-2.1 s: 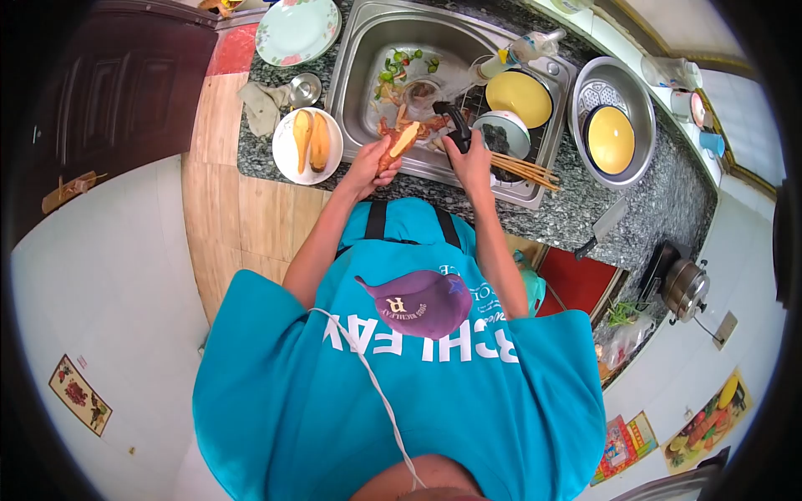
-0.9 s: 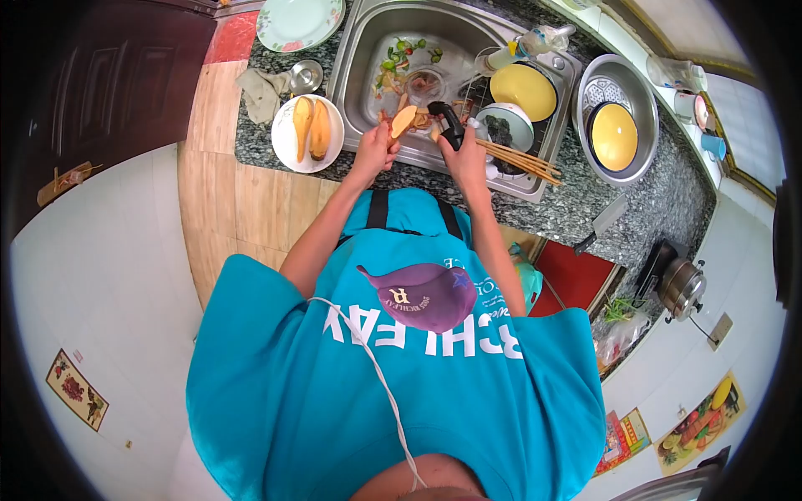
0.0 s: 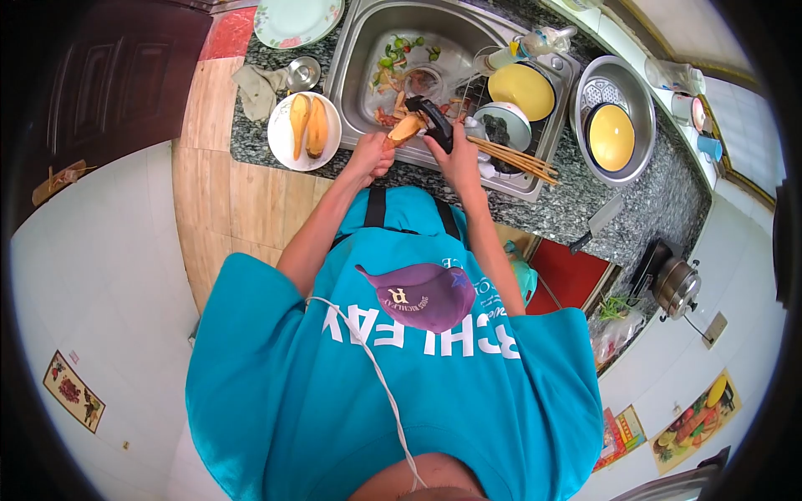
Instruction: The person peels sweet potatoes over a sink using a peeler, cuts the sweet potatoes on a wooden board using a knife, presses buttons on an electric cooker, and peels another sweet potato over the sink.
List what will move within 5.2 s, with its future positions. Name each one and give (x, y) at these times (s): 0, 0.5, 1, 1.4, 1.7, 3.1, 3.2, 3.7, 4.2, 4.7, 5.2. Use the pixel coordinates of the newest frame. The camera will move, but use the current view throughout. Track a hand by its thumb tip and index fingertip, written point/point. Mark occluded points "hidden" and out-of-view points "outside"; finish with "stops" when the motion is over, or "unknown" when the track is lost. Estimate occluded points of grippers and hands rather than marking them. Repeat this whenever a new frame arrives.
black vegetable peeler: (434, 119) (439, 118) (407, 124) (454, 120) (443, 117) (438, 118) (439, 114) (439, 111) (405, 129) (437, 118) (411, 127)
left hand: (386, 135)/(397, 148) (375, 124)/(394, 143) (382, 117)/(392, 140) (379, 131)/(385, 154) (375, 122)/(382, 151) (380, 128)/(373, 150) (384, 129)/(376, 151) (396, 128)/(409, 144) (384, 122)/(389, 136) (380, 121)/(389, 140) (392, 120)/(394, 145)
right hand: (426, 139)/(447, 132) (428, 134)/(454, 125) (401, 147)/(425, 135) (440, 136)/(460, 132) (434, 137)/(455, 130) (425, 136)/(449, 129) (422, 129)/(437, 131) (426, 118)/(432, 118) (402, 148)/(425, 136) (427, 136)/(451, 127) (404, 149)/(426, 136)

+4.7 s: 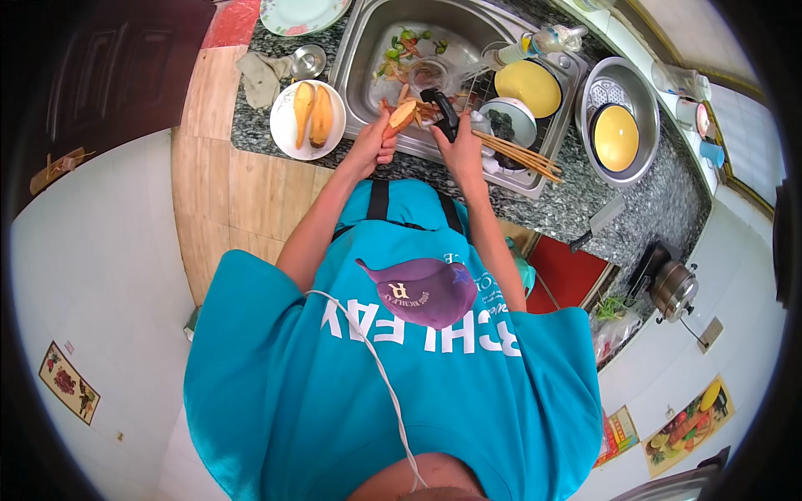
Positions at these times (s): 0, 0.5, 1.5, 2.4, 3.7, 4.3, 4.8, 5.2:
black vegetable peeler: (444, 110) (418, 118) (433, 109) (423, 114) (456, 111) (436, 111) (453, 107) (440, 106)
small tapered sweet potato: (400, 119) (401, 122) (404, 119) (398, 123) (391, 120) (407, 133) (424, 114) (412, 115)
left hand: (386, 111)/(394, 131) (398, 111)/(399, 136) (391, 117)/(401, 134) (388, 125)/(391, 141) (374, 119)/(379, 136) (402, 125)/(396, 140) (430, 113)/(428, 126) (411, 106)/(414, 123)
right hand: (433, 128)/(457, 120) (410, 140)/(432, 128) (421, 129)/(442, 122) (418, 130)/(435, 119) (443, 125)/(464, 121) (427, 126)/(429, 119) (446, 115)/(439, 117) (428, 128)/(447, 117)

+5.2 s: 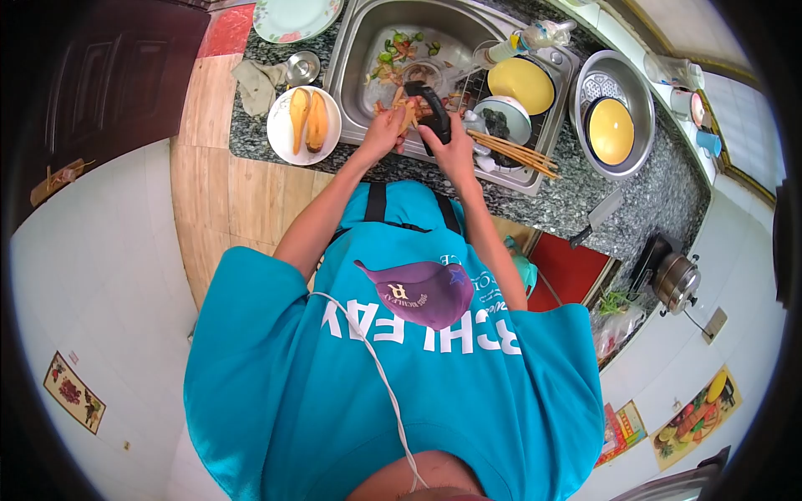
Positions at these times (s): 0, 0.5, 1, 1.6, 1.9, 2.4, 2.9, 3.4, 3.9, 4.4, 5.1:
black vegetable peeler: (434, 106) (447, 107) (448, 115) (438, 113) (427, 114) (448, 114) (414, 122) (436, 113) (448, 115) (429, 110) (438, 110)
small tapered sweet potato: (406, 116) (393, 126) (393, 127) (392, 127) (395, 125) (390, 129) (390, 129) (381, 126) (389, 131) (400, 124) (382, 131)
left hand: (405, 108)/(409, 124) (397, 131)/(396, 138) (396, 136)/(385, 119) (389, 129)/(395, 135) (383, 113)/(394, 131) (376, 121)/(386, 136) (385, 116)/(395, 135) (378, 123)/(384, 138) (385, 128)/(381, 149) (404, 118)/(413, 133) (379, 119)/(390, 142)
right hand: (422, 129)/(441, 117) (434, 122)/(454, 118) (436, 130)/(456, 121) (427, 130)/(445, 124) (416, 133)/(434, 129) (436, 128)/(455, 127) (406, 144)/(426, 132) (425, 130)/(446, 123) (436, 130)/(454, 128) (419, 128)/(431, 123) (427, 131)/(446, 118)

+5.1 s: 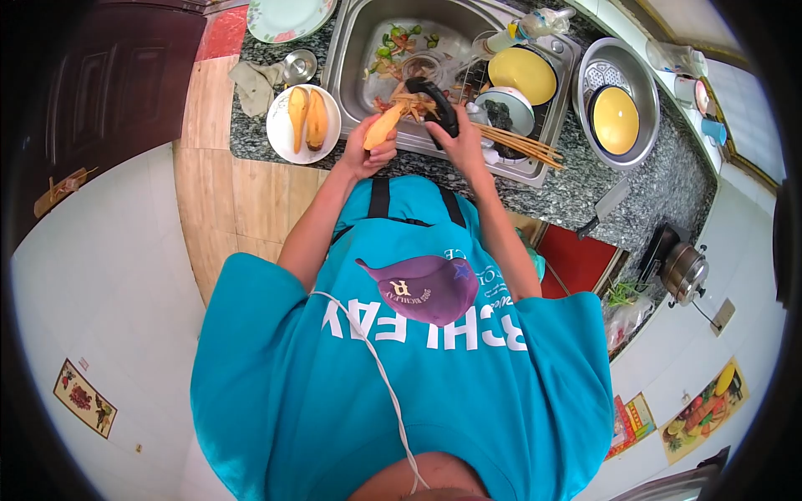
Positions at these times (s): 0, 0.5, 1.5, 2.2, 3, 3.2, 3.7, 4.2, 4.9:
black vegetable peeler: (439, 103) (440, 109) (443, 112) (507, 136) (441, 117) (438, 122) (489, 143) (498, 141) (498, 141)
small tapered sweet potato: (382, 127) (387, 122) (401, 130) (432, 131) (395, 130) (397, 127) (432, 100) (447, 74) (411, 84)
left hand: (379, 114)/(391, 137) (387, 112)/(395, 134) (405, 144)/(392, 142) (440, 143)/(421, 140) (405, 141)/(395, 146) (406, 137)/(397, 143) (442, 99)/(441, 110) (450, 68)/(454, 70) (419, 83)/(419, 84)
right hand: (428, 125)/(447, 111) (427, 121)/(446, 116) (431, 129)/(453, 126) (498, 153)/(507, 163) (432, 137)/(445, 130) (433, 141)/(449, 127) (496, 166)/(511, 147) (503, 68)/(509, 52) (452, 82)/(450, 76)

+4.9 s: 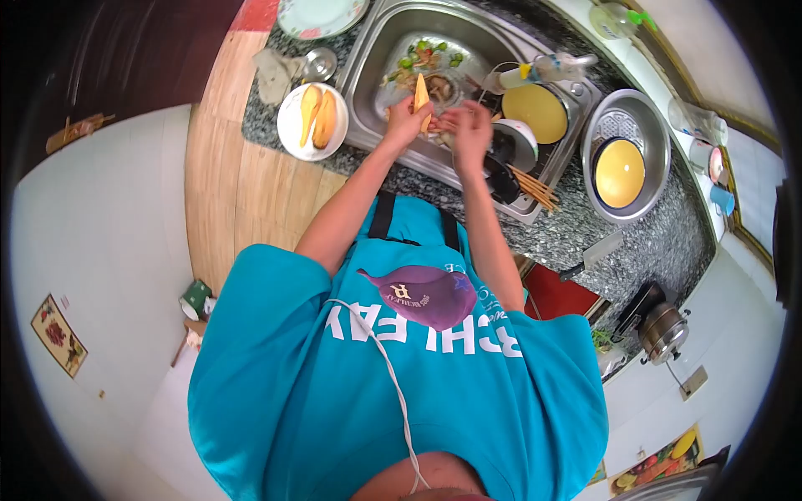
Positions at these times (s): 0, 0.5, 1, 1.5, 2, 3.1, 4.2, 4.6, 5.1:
small tapered sweet potato: (422, 103) (342, 123) (337, 125) (411, 176) (531, 263) (554, 331) (489, 426) (498, 418) (493, 429)
pale peeled sweet potato: (308, 110) (308, 110) (310, 112) (384, 146) (519, 229) (564, 306) (495, 415) (503, 407) (495, 420)
dark-tipped orange sweet potato: (325, 120) (325, 120) (327, 119) (397, 160) (523, 244) (558, 317) (490, 420) (500, 412) (494, 424)
shallow white bowl: (312, 121) (311, 122) (321, 121) (391, 159) (517, 238) (556, 313) (491, 418) (499, 412) (492, 425)
black-handled steel cleaver: (597, 253) (597, 253) (597, 253) (597, 253) (597, 253) (547, 364) (481, 442) (489, 433) (482, 442)
left hand: (430, 103)/(431, 104) (310, 128)/(309, 128) (289, 128)/(282, 124) (350, 153)/(356, 146) (496, 235)/(503, 228) (555, 306)/(558, 306) (491, 418)/(491, 416) (495, 412)/(496, 409) (487, 426)/(489, 423)
right hand: (461, 108)/(461, 102) (336, 136)/(348, 134) (333, 125)/(343, 137) (409, 183)/(416, 187) (537, 288)/(532, 285) (521, 354)/(519, 356) (469, 437)/(468, 433) (477, 429)/(477, 426) (471, 438)/(470, 436)

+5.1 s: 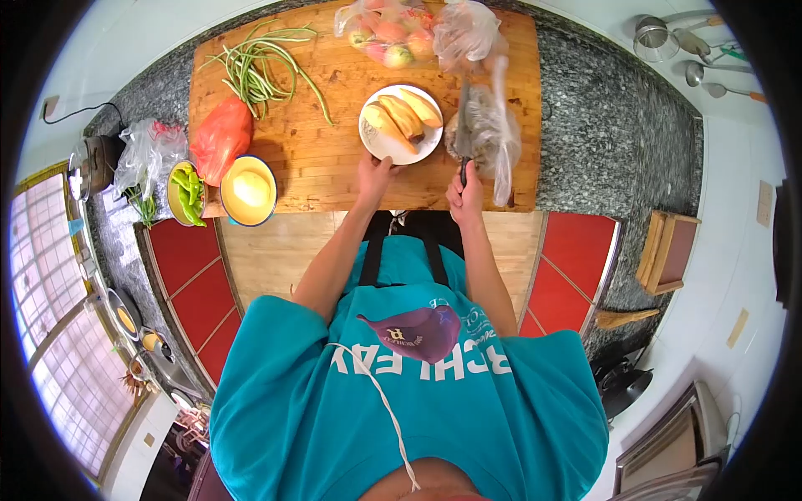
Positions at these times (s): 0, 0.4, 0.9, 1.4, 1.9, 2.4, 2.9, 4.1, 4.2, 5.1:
small tapered sweet potato: (421, 108) (427, 98) (426, 99) (329, 157) stops
dark-tipped orange sweet potato: (402, 118) (418, 119) (418, 119) (418, 119) (418, 119) (418, 119) (422, 122) (364, 178) stops
black-handled steel cleaver: (465, 129) (464, 125) (466, 120) (355, 140) (351, 154) (354, 147) (452, 161) (383, 184) stops
left hand: (389, 154)/(389, 145) (409, 115)/(400, 103) (425, 112)/(420, 91) (332, 165)/(324, 150) (333, 162)/(327, 146) (334, 161)/(328, 148) (425, 132)/(426, 111) (364, 182)/(355, 170) (363, 181)/(356, 168) (364, 180)/(361, 167)
right hand: (474, 162)/(460, 173) (466, 160)/(457, 175) (463, 163)/(457, 172) (382, 182)/(390, 170) (380, 193)/(387, 179) (372, 189)/(380, 184) (446, 202)/(441, 212) (407, 222)/(410, 211) (407, 222)/(410, 212) (408, 221)/(413, 217)

